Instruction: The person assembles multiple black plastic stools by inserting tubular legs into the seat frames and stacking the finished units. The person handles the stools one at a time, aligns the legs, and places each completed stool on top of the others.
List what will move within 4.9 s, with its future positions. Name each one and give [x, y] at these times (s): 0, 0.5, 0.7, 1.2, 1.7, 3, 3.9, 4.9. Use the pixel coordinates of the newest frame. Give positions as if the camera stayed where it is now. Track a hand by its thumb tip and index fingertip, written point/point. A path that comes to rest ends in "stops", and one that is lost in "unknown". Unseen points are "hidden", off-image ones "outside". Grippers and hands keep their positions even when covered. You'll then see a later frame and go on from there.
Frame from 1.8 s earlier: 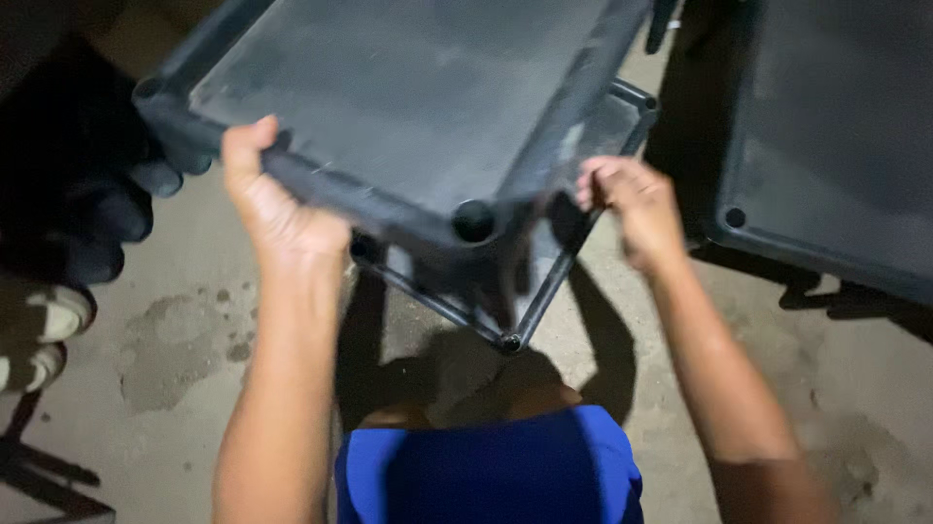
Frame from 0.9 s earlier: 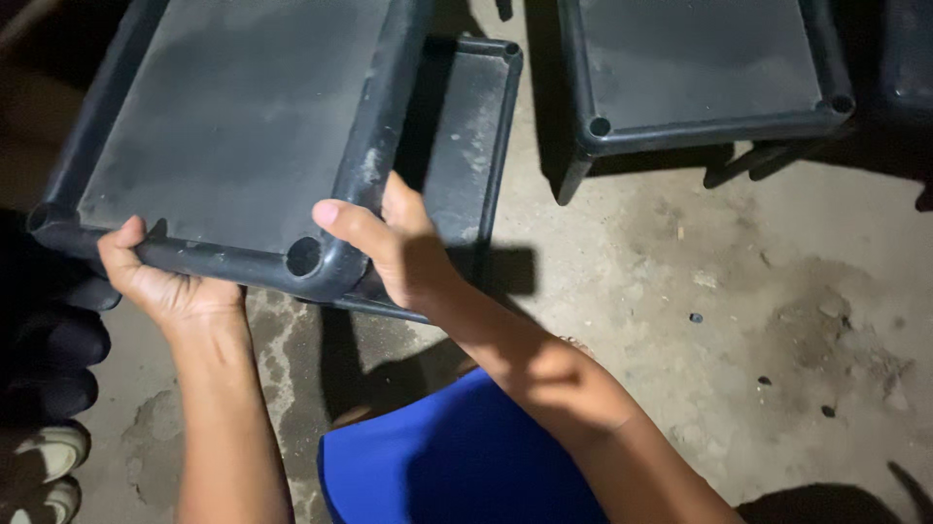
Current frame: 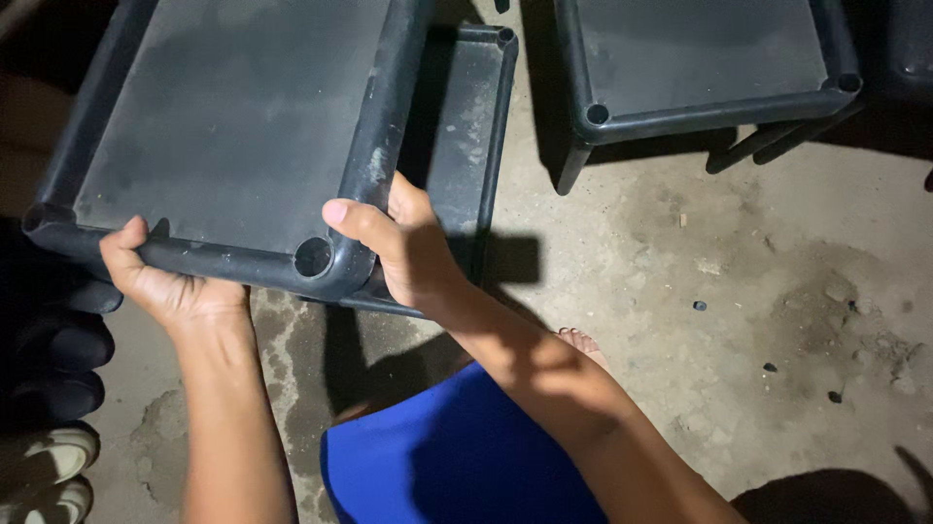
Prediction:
black plastic stool with tubular legs: [241, 95] [238, 103] [237, 108] [275, 117] [344, 177] [448, 81] [420, 134] [387, 153]
left hand: [128, 222]/[144, 172] [138, 224]/[153, 180] [139, 228]/[157, 190] [190, 230]/[203, 217] [270, 234]/[269, 233] [517, 196]/[505, 176] [289, 247]/[302, 236] [212, 220]/[205, 208]
right hand: [340, 210]/[328, 185] [348, 206]/[330, 181] [351, 204]/[334, 187] [413, 201]/[400, 196] [492, 133]/[493, 132] [558, 99]/[548, 91] [544, 113]/[526, 98] [517, 174]/[504, 171]

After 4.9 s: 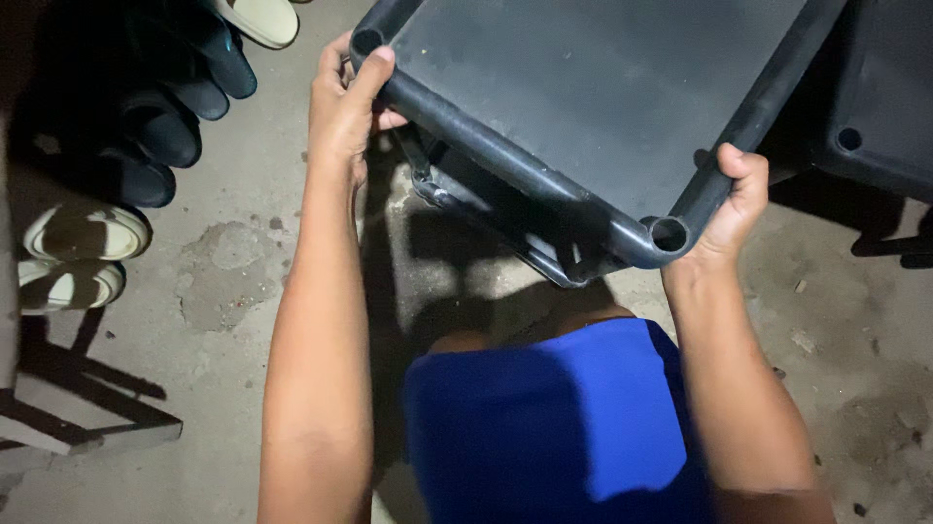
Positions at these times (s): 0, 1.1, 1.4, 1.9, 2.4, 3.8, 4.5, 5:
black plastic stool with tubular legs: [605, 65] outside outside [589, 23] [551, 57] outside stops
left hand: [384, 53]/[371, 37] [390, 51]/[378, 27] [376, 54]/[364, 29] [354, 62]/[343, 39] [346, 39]/[331, 19] [438, 22]/outside [610, 136]/[641, 54] [592, 196]/[612, 95]
right hand: [732, 152]/[706, 143] [732, 124]/[705, 121] [706, 120]/[683, 110] [678, 147]/[670, 146] [677, 158]/[736, 124] [528, 187]/[543, 150] [656, 104]/[676, 96] outside

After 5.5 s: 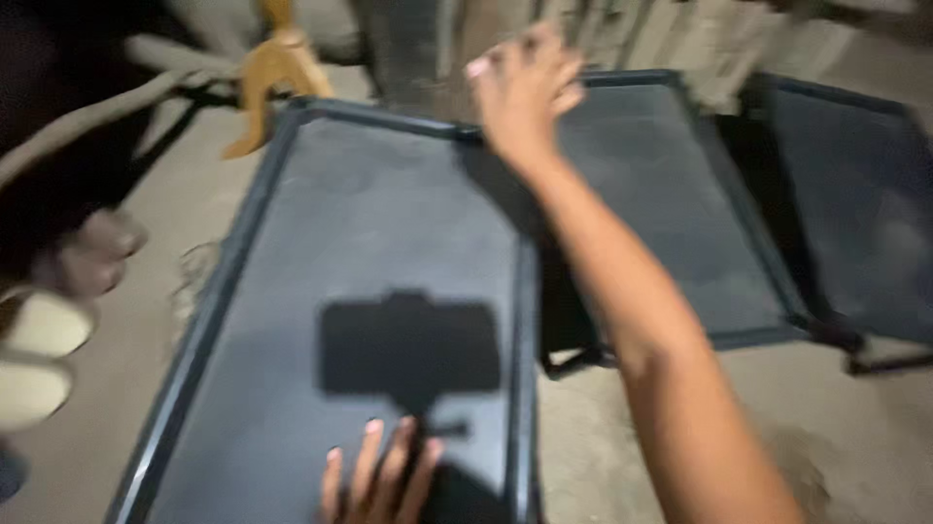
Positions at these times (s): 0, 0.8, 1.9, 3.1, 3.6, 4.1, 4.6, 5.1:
left hand: [427, 482]/[429, 441] [439, 471]/[429, 418] [474, 490]/[438, 420] [442, 479]/[422, 450] [432, 473]/[424, 454] [453, 443]/[441, 427] [459, 421]/[438, 427] [596, 347]/[595, 347]
right hand: [479, 76]/[496, 63] [215, 80]/[220, 35] [456, 423]/[452, 381] [467, 409]/[470, 396] [471, 413]/[476, 402] [494, 389]/[494, 381] [525, 379]/[524, 377] [688, 261]/[693, 245]

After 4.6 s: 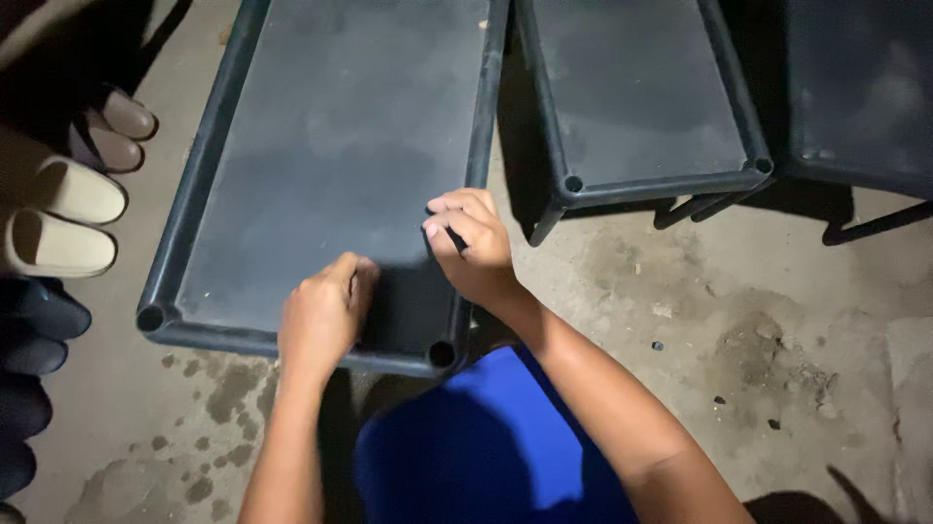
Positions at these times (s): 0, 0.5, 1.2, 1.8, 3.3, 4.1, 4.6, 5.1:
black plastic stool with tubular legs: [639, 80] [639, 80] [614, 16] outside outside outside outside outside
left hand: [371, 267]/[354, 273] [526, 210]/[526, 210] [546, 140]/[534, 141] [571, 91]/[554, 85] [374, 108]/[357, 68] [349, 134]/[348, 110] [349, 148]/[352, 121] [363, 159]/[366, 135]
right hand: [432, 226]/[432, 225] [658, 133]/[667, 115] [718, 84]/[745, 91] [785, 81]/[811, 95] [740, 79]/[744, 113] [728, 91]/[739, 115] [727, 96]/[753, 127] [732, 96]/[747, 124]

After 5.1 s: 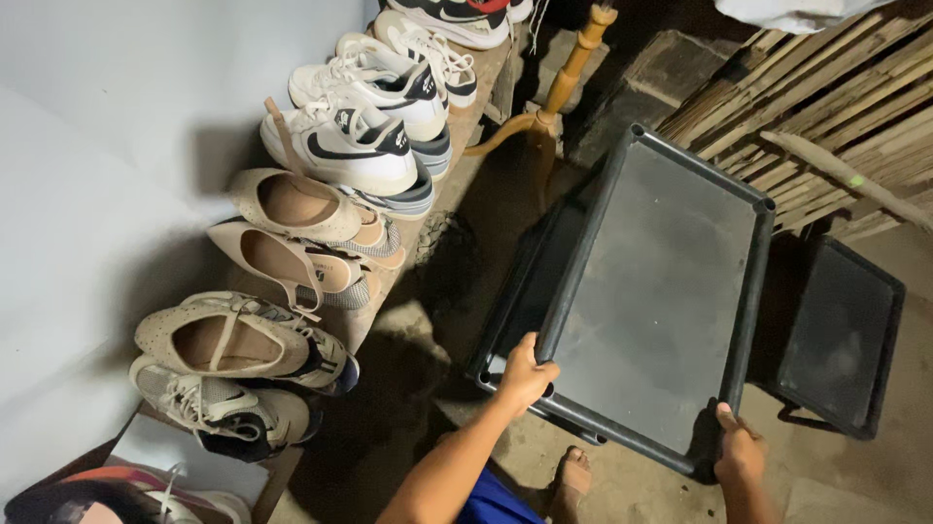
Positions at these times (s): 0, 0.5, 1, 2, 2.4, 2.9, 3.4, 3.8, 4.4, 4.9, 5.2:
black plastic stool with tubular legs: [665, 291] [658, 292] [637, 282] [638, 263] [636, 254] [639, 252] [634, 253] [633, 263] [634, 244] [625, 273] [627, 275]
left hand: [550, 368]/[550, 346] [546, 366]/[543, 344] [525, 347]/[516, 321] [534, 282]/[534, 241] [552, 273]/[548, 222] [551, 255]/[558, 213] [551, 262]/[553, 219] [548, 272]/[550, 229] [527, 322]/[525, 254] [536, 294]/[532, 277] [540, 297]/[533, 279]
right hand: [721, 399]/[721, 407] [714, 398]/[716, 405] [688, 392]/[694, 397] [699, 347]/[689, 347] [717, 310]/[712, 309] [733, 293]/[727, 290] [722, 296]/[719, 289] [715, 303]/[709, 300] [717, 312]/[707, 299] [633, 360]/[640, 346] [642, 346]/[640, 351]

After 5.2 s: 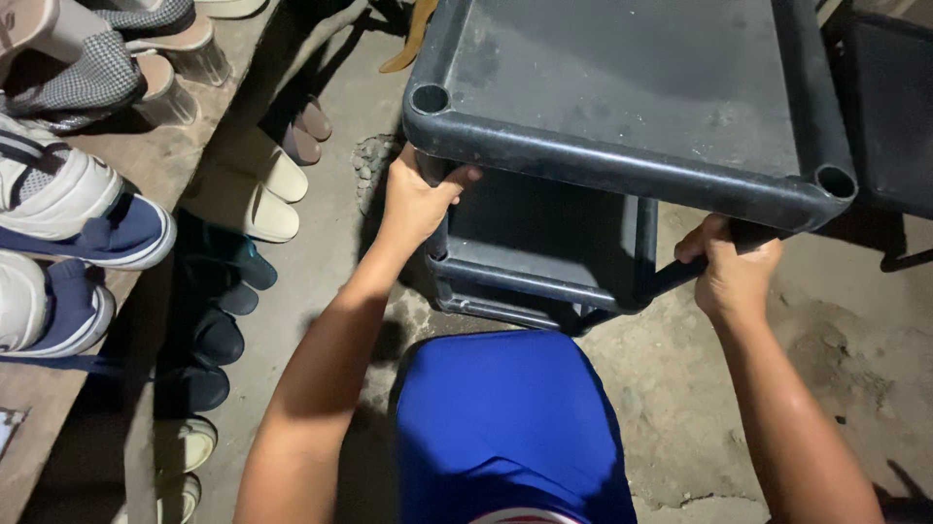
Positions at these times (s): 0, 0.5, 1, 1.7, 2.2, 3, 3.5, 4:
black plastic stool with tubular legs: [624, 65] [622, 64] [625, 65] [643, 72] [632, 72] [625, 86] [623, 99] [608, 84]
left hand: [477, 171]/[457, 143] [475, 161]/[454, 138] [480, 168]/[461, 145] [486, 184]/[466, 152] [480, 192]/[464, 182] [468, 190]/[457, 201] [462, 177]/[451, 181] [455, 165]/[445, 184]
right hand: [704, 224]/[703, 235] [702, 237]/[696, 245] [713, 236]/[695, 254] [709, 228]/[710, 228] [696, 237]/[695, 233] [667, 264]/[663, 269] [670, 283]/[662, 290] [639, 331]/[648, 318]

